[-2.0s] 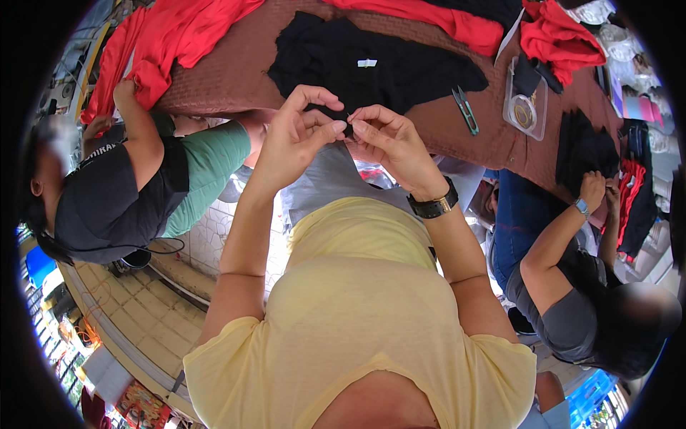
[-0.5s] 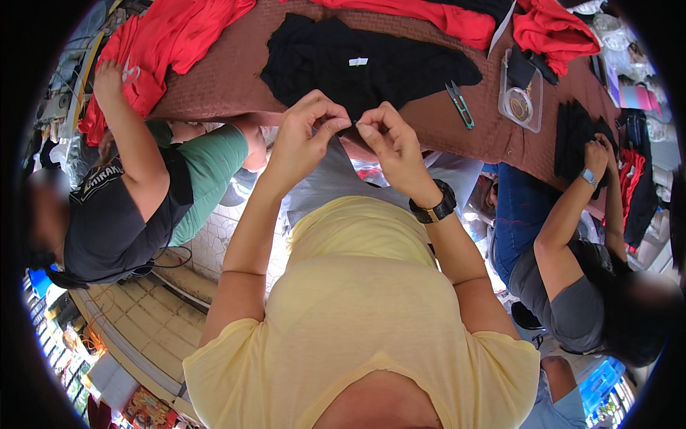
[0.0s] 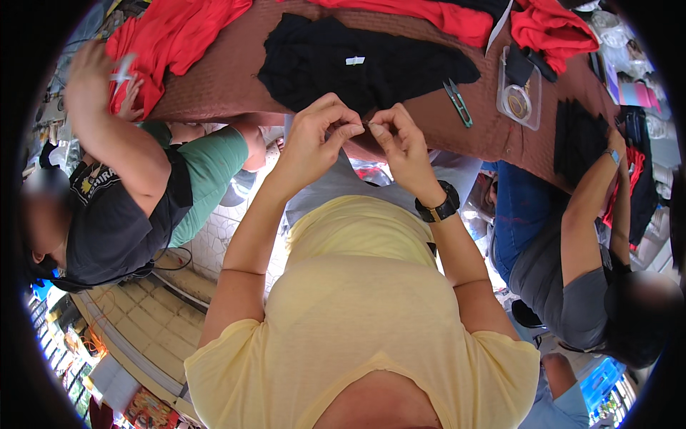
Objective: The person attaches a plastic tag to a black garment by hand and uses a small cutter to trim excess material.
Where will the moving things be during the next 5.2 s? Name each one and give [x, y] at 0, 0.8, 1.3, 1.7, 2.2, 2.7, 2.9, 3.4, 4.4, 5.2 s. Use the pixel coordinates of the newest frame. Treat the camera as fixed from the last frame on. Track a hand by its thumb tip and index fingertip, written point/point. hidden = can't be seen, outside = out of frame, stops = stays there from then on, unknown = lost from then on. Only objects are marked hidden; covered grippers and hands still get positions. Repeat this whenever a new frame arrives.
sewing needle with black thread: [367, 125] [366, 116] [353, 117] [351, 130] [583, 36] [631, 60] [637, 81] [379, 36] hidden [410, 45]
left hand: [356, 128]/[354, 126] [362, 122]/[361, 116] [353, 126]/[352, 124] [350, 140]/[346, 138] [314, 172]/[309, 169] [302, 174]/[299, 172] [323, 183]/[319, 178] [326, 58]/[313, 68] [310, 27]/[305, 22] [356, 50]/[360, 34]
right hand: [372, 129]/[373, 129] [362, 124]/[362, 120] [361, 128]/[358, 117] [364, 121]/[363, 121] [584, 44]/[577, 20] [635, 68]/[625, 53] [641, 91]/[636, 78] [385, 35]/[389, 32] unknown

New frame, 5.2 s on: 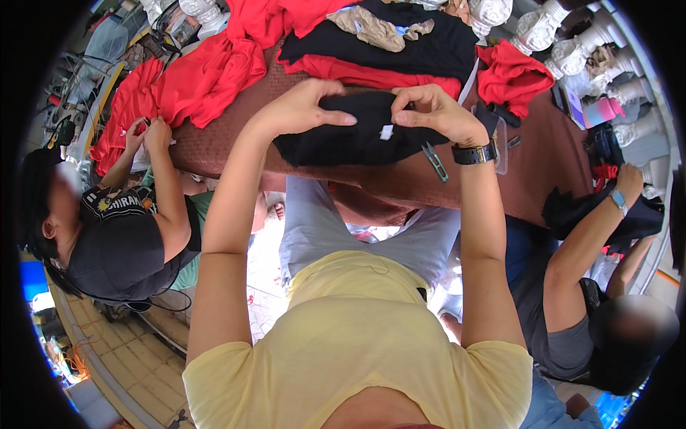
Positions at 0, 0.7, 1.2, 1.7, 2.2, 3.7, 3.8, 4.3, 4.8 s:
black garment with white tag: [356, 131] [355, 134] [363, 130] [355, 133] [354, 139] [359, 145] stops
sewing needle with black thread: [392, 116] [382, 105] [425, 98] hidden hidden hidden hidden hidden hidden
left hand: [352, 121]/[355, 107] [352, 129]/[372, 125] [377, 130]/[390, 108] [353, 126]/[355, 96] [366, 144]/[353, 96] [368, 152]/[354, 108] [369, 154]/[354, 111] stops
right hand: [395, 122]/[391, 121] [386, 105]/[384, 107] [426, 102]/[421, 101] [367, 150]/[358, 144] [366, 168]/[354, 160] [385, 170]/[377, 149] stops

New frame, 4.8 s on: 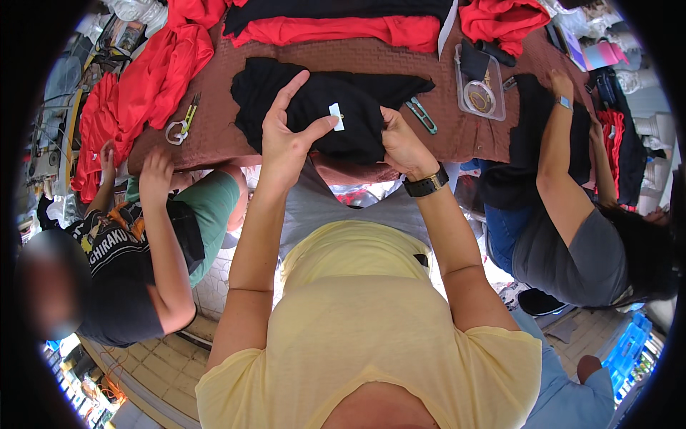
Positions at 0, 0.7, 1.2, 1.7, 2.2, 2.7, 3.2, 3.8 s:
left hand: [335, 123]/[311, 78] [337, 124]/[314, 80] [332, 120]/[308, 78] [334, 121]/[310, 79] [337, 122]/[315, 80] [341, 125]/[332, 89] [337, 120]/[322, 83] [340, 123]/[323, 84]

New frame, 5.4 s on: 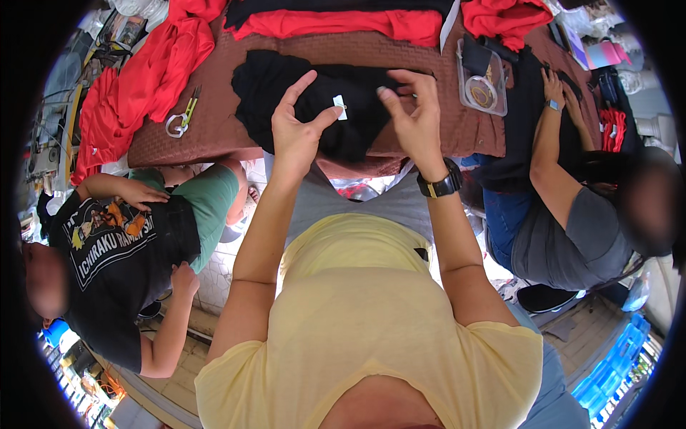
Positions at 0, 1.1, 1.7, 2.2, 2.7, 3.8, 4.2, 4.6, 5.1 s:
sewing needle with black thread: [375, 91] [436, 83] [453, 88] [447, 98] [441, 99] [382, 105] [530, 204] [568, 332] [624, 315]
left hand: [339, 110]/[317, 75] [340, 91]/[309, 65] [347, 99]/[315, 60] [351, 101]/[321, 60] [348, 103]/[322, 66] [351, 96]/[321, 59] [333, 88]/[301, 56] [325, 81]/[292, 54] [309, 79]/[273, 59]
right hand: [378, 102]/[379, 85] [440, 81]/[433, 78] [462, 90]/[456, 85] [457, 101]/[450, 100] [451, 105]/[445, 101] [393, 109]/[391, 107] [536, 211]/[524, 213] [564, 350]/[567, 342] [607, 368]/[614, 351]

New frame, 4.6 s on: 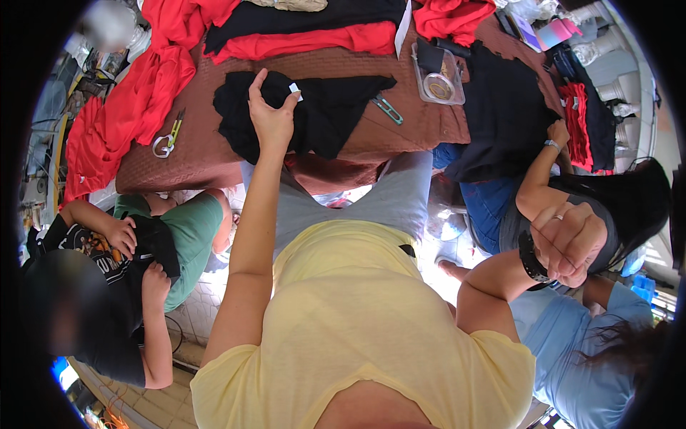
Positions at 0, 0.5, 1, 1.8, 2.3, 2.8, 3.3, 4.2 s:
sewing needle with black thread: [563, 255] [616, 229] [396, 101] [327, 97] [315, 103] [331, 79] [330, 80] [314, 105]
left hand: [296, 94]/[265, 72] [282, 94]/[249, 79] [292, 108]/[269, 85] [301, 113]/[278, 80] [304, 114]/[283, 78] [304, 122]/[296, 115] [311, 111]/[312, 98] [308, 103]/[309, 92]
right hand: [565, 273]/[566, 266] [620, 286]/[619, 268] [411, 105]/[421, 102] [332, 102]/[335, 101] [322, 102]/[320, 106] [335, 85]/[333, 85] [332, 86]/[333, 88] [321, 108]/[327, 106]

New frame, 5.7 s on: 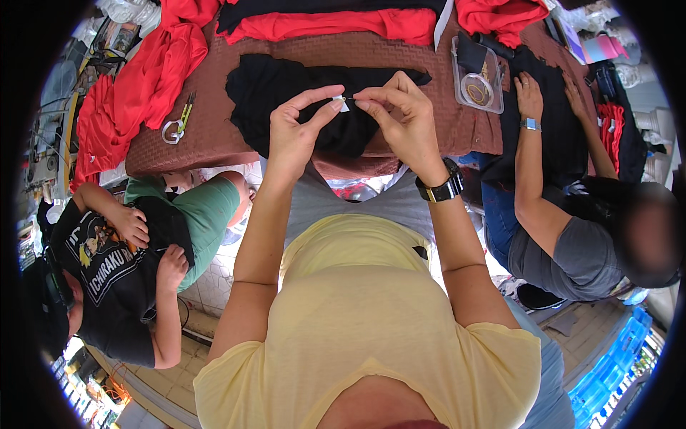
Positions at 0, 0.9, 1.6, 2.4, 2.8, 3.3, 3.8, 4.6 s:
left hand: [340, 105]/[340, 90] [341, 107]/[342, 92] [340, 110]/[342, 94] [344, 112]/[346, 96] [346, 118]/[349, 102] [344, 115]/[347, 100] [346, 111]/[348, 100] [321, 99]/[321, 88]
right hand: [363, 105]/[359, 94] [366, 107]/[359, 97] [365, 108]/[359, 99] [365, 110]/[361, 102] [364, 115]/[362, 107] [363, 115]/[359, 106] [354, 110]/[351, 104] [615, 377]/[618, 394]

